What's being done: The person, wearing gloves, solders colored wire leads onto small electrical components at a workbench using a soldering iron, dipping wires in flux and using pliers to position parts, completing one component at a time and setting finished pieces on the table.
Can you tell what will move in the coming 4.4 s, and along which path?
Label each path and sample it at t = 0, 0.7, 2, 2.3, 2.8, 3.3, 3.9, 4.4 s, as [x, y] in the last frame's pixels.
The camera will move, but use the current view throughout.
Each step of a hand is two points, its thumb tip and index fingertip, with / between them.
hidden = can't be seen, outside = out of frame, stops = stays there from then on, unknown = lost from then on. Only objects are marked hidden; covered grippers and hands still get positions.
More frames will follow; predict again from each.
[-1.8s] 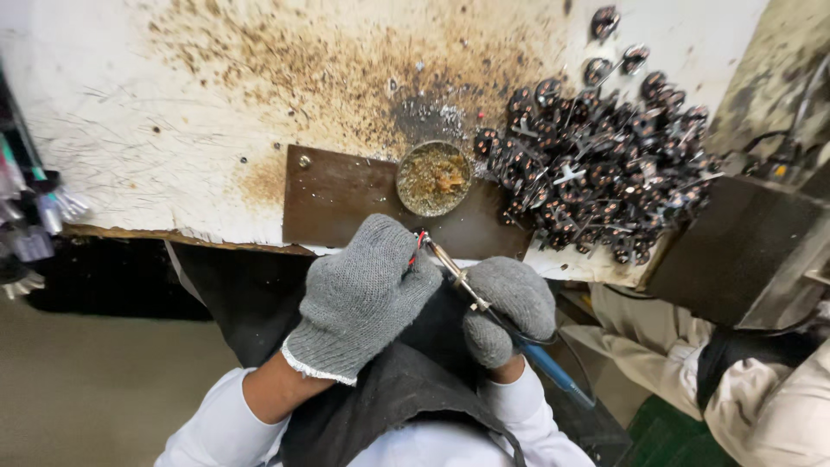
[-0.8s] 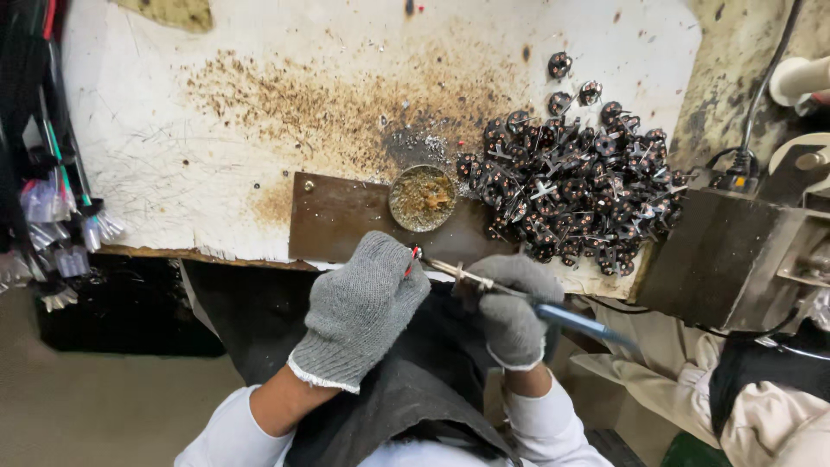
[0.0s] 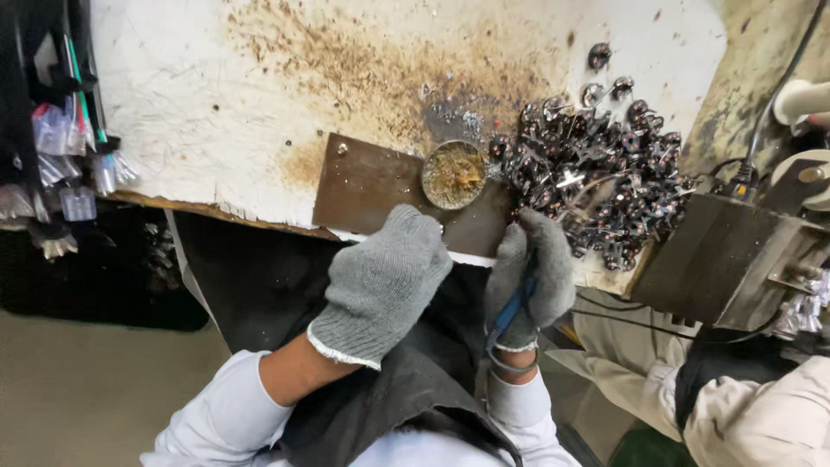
blue-handled soldering iron: [534, 266] [494, 260] [491, 262] [485, 265] [496, 274] [564, 313] [477, 317] [502, 306]
black cable with colored leads: [408, 230] [368, 229] [412, 243] [331, 292] [405, 143] outside outside hidden
small round black component: [440, 228] [377, 215] [416, 227] [380, 244] [465, 146] outside outside hidden
left hand: [439, 241]/[429, 238] [385, 229]/[369, 230] [436, 241]/[422, 233] [343, 292]/[350, 270] outside outside [436, 322]/[438, 283] [436, 306]/[434, 289]
right hand: [520, 241]/[530, 229] [468, 228]/[481, 221] [472, 247]/[478, 222] [461, 245]/[478, 230] [475, 243]/[509, 219] [523, 251]/[550, 253] [487, 282]/[515, 273] [458, 297]/[509, 268]

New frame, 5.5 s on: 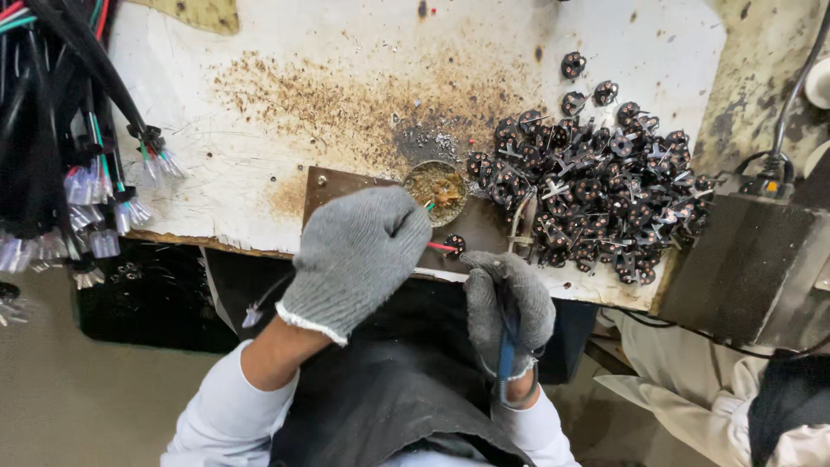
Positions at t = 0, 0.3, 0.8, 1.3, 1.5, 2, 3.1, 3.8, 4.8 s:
blue-handled soldering iron: [508, 301] [487, 291] [529, 329] [500, 337] [497, 341] [528, 322] [492, 339] [544, 308] [471, 321]
black cable with colored leads: [418, 233] [399, 233] [410, 271] [411, 270] [412, 269] [401, 275] [415, 261] [413, 264] [403, 275]
small round black component: [454, 244] [448, 248] [417, 250] [415, 250] [416, 251] [416, 251] [417, 247] [420, 251] [420, 254]
left hand: [418, 218]/[399, 229] [415, 218]/[403, 229] [413, 278]/[404, 269] [415, 278]/[406, 267] [415, 275]/[403, 269] [419, 277]/[400, 274] [421, 278]/[403, 271] [424, 279]/[404, 273] [420, 268]/[399, 263]
right hand: [482, 275]/[503, 262] [461, 263]/[463, 246] [481, 308]/[481, 296] [464, 332]/[471, 301] [458, 330]/[462, 308] [477, 313]/[481, 296] [460, 329]/[467, 299] [527, 292]/[537, 278] [428, 299]/[444, 282]

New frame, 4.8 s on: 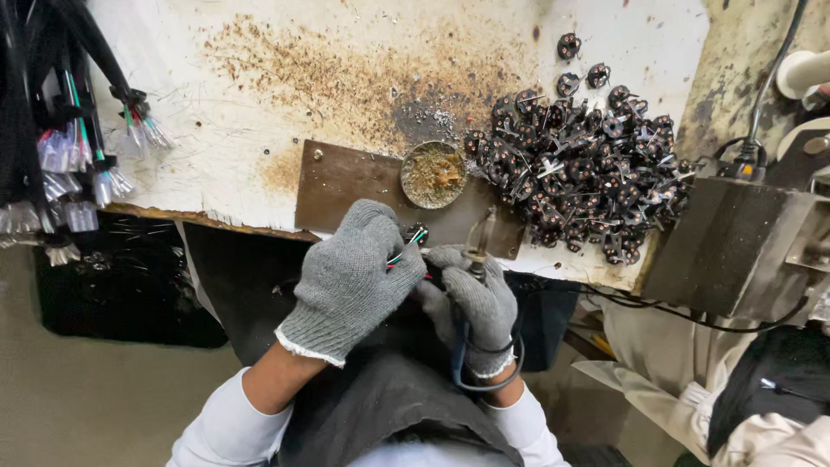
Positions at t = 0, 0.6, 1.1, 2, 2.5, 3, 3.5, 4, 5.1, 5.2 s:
blue-handled soldering iron: [467, 301] [509, 309] [509, 284] [461, 291] [457, 285] [454, 286] [458, 286] [460, 286] [501, 317] [487, 324]
black cable with colored leads: [398, 257] [435, 285] [405, 204] [418, 242] [404, 235] [398, 253] [398, 254] [408, 248] stops
small round black component: [416, 235] [441, 269] [436, 260] [428, 246] [423, 239] stops
left hand: [415, 250]/[395, 244] [432, 313]/[430, 297] [420, 206]/[406, 205] [411, 252]/[407, 246] [420, 235]/[406, 229] [415, 255]/[400, 245] [414, 262]/[394, 253] stops
right hand: [424, 281]/[441, 262] [445, 303]/[493, 269] [466, 252]/[503, 239] [426, 268]/[441, 262] [418, 263]/[451, 259] [420, 261]/[437, 265] [421, 260]/[447, 266] [419, 262]/[446, 265] [463, 310]/[470, 285] [462, 312]/[467, 283]

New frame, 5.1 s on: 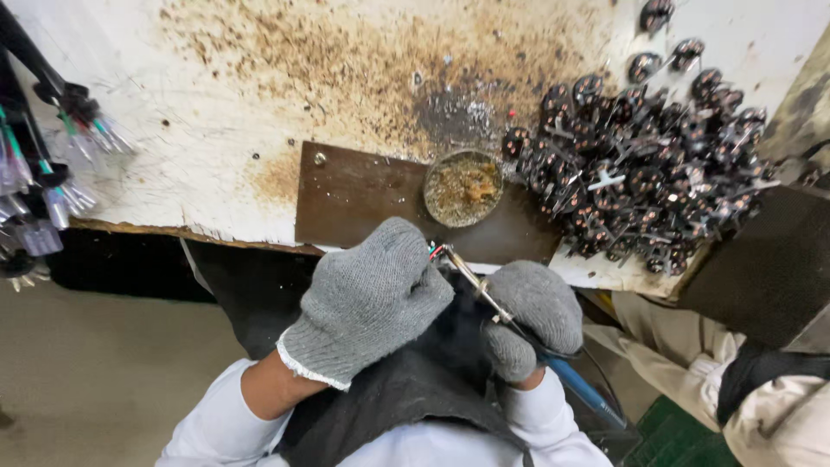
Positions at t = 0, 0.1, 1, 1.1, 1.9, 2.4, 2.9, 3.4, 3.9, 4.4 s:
blue-handled soldering iron: [527, 335] [510, 344] [532, 336] [525, 336] [553, 320] [548, 318] [681, 383] [562, 290] [562, 304] [565, 220]
small round black component: [441, 250] [439, 249] [440, 249] [439, 248] [438, 239] [438, 238] [443, 235] [450, 234] [450, 231] hidden
left hand: [436, 272]/[413, 270] [435, 274]/[414, 268] [436, 272]/[416, 264] [434, 274]/[415, 267] [440, 261]/[418, 260] [442, 265]/[425, 258] [443, 259]/[423, 255] [443, 260]/[429, 253] [445, 255]/[430, 253] [437, 254]/[420, 252]
right hand: [485, 326]/[492, 292] [484, 331]/[490, 292] [488, 320]/[493, 295] [484, 326]/[489, 296] [495, 307]/[500, 276] [495, 304]/[499, 273] [568, 296]/[587, 290] [535, 267]/[526, 241] [554, 269]/[559, 245] [541, 171]/[578, 137]

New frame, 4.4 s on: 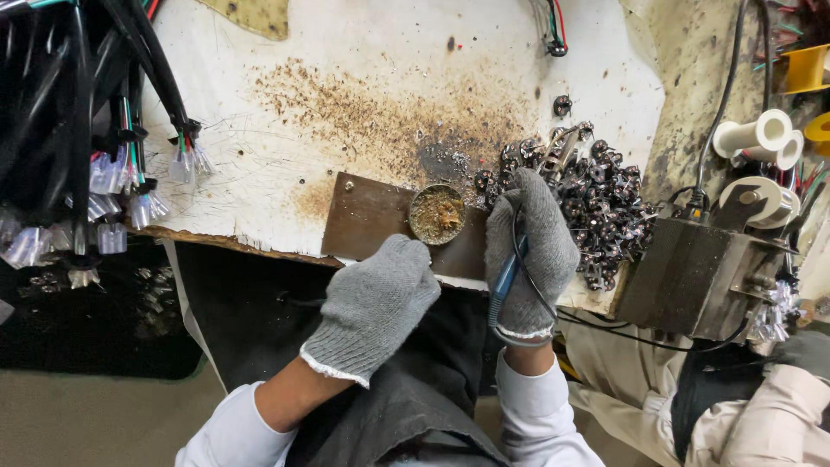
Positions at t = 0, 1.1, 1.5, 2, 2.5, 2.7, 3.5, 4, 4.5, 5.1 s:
blue-handled soldering iron: [521, 236] [483, 291] [482, 288] [459, 327] [467, 312] [464, 305] [511, 291] [629, 316] [537, 310] [508, 322]
black cable with colored leads: hidden [404, 277] [406, 276] [399, 274] [528, 253] outside outside hidden hidden hidden
black cable with colored leads: hidden hidden hidden hidden hidden hidden [238, 33] [411, 317] [435, 308] [426, 330]
small round black component: hidden [407, 262] [407, 264] [404, 254] [554, 193] outside outside hidden hidden hidden
left hand: [427, 272]/[414, 270] [407, 270]/[392, 276] [415, 277]/[401, 273] [402, 264]/[390, 255] [423, 234]/[456, 220] outside [167, 216]/[199, 184] [409, 330]/[408, 324] [430, 321]/[428, 313] [435, 335]/[426, 321]
right hand: [501, 205]/[523, 178] [475, 270]/[479, 254] [461, 268]/[474, 253] [455, 293]/[454, 276] [447, 273]/[455, 251] [446, 266]/[467, 248] [501, 278]/[515, 252] [527, 286]/[558, 279] [486, 309]/[523, 272] [455, 327]/[493, 280]

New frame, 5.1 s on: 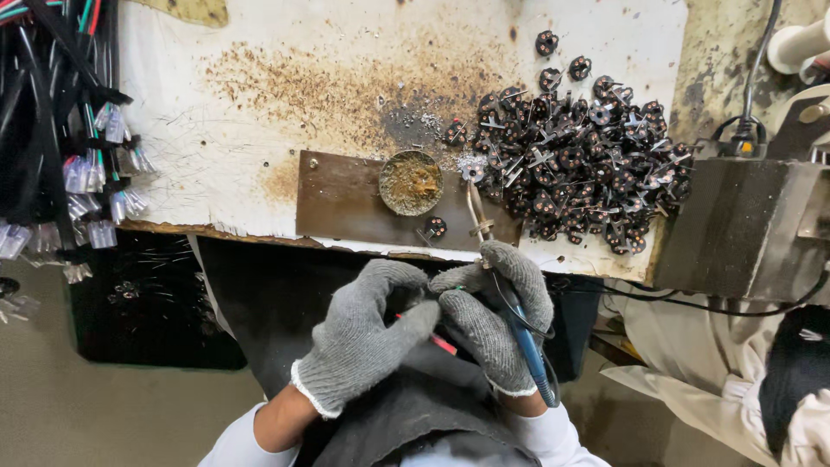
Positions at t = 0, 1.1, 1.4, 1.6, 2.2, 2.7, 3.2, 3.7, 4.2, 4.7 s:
blue-handled soldering iron: [508, 296] [476, 275] [527, 308] [525, 314] [510, 310] [523, 310] [498, 317] [526, 285] [550, 262] [604, 301]
black cable with colored leads: [418, 309] [382, 265] [382, 276] [387, 273] [394, 260] [397, 266] [397, 266] [407, 248] [408, 240] [397, 259]
small round black component: [434, 227] [434, 227] [409, 230] [407, 229] [411, 228] [411, 231] [409, 232] [413, 236] [415, 233] [410, 230]
left hand: [427, 313]/[418, 300] [390, 253]/[387, 243] [407, 260]/[399, 254] [408, 265]/[399, 256] [414, 263]/[400, 254] [416, 262]/[399, 257] [419, 260]/[398, 255] [427, 248]/[404, 239] [427, 244]/[407, 234] [416, 254]/[396, 257]
right hand: [452, 304]/[488, 250] [437, 258]/[453, 237] [490, 293]/[493, 274] [484, 304]/[488, 284] [473, 304]/[477, 281] [489, 299]/[494, 277] [463, 309]/[469, 285] [481, 273]/[484, 253] [508, 256]/[520, 248] [548, 269]/[552, 252]

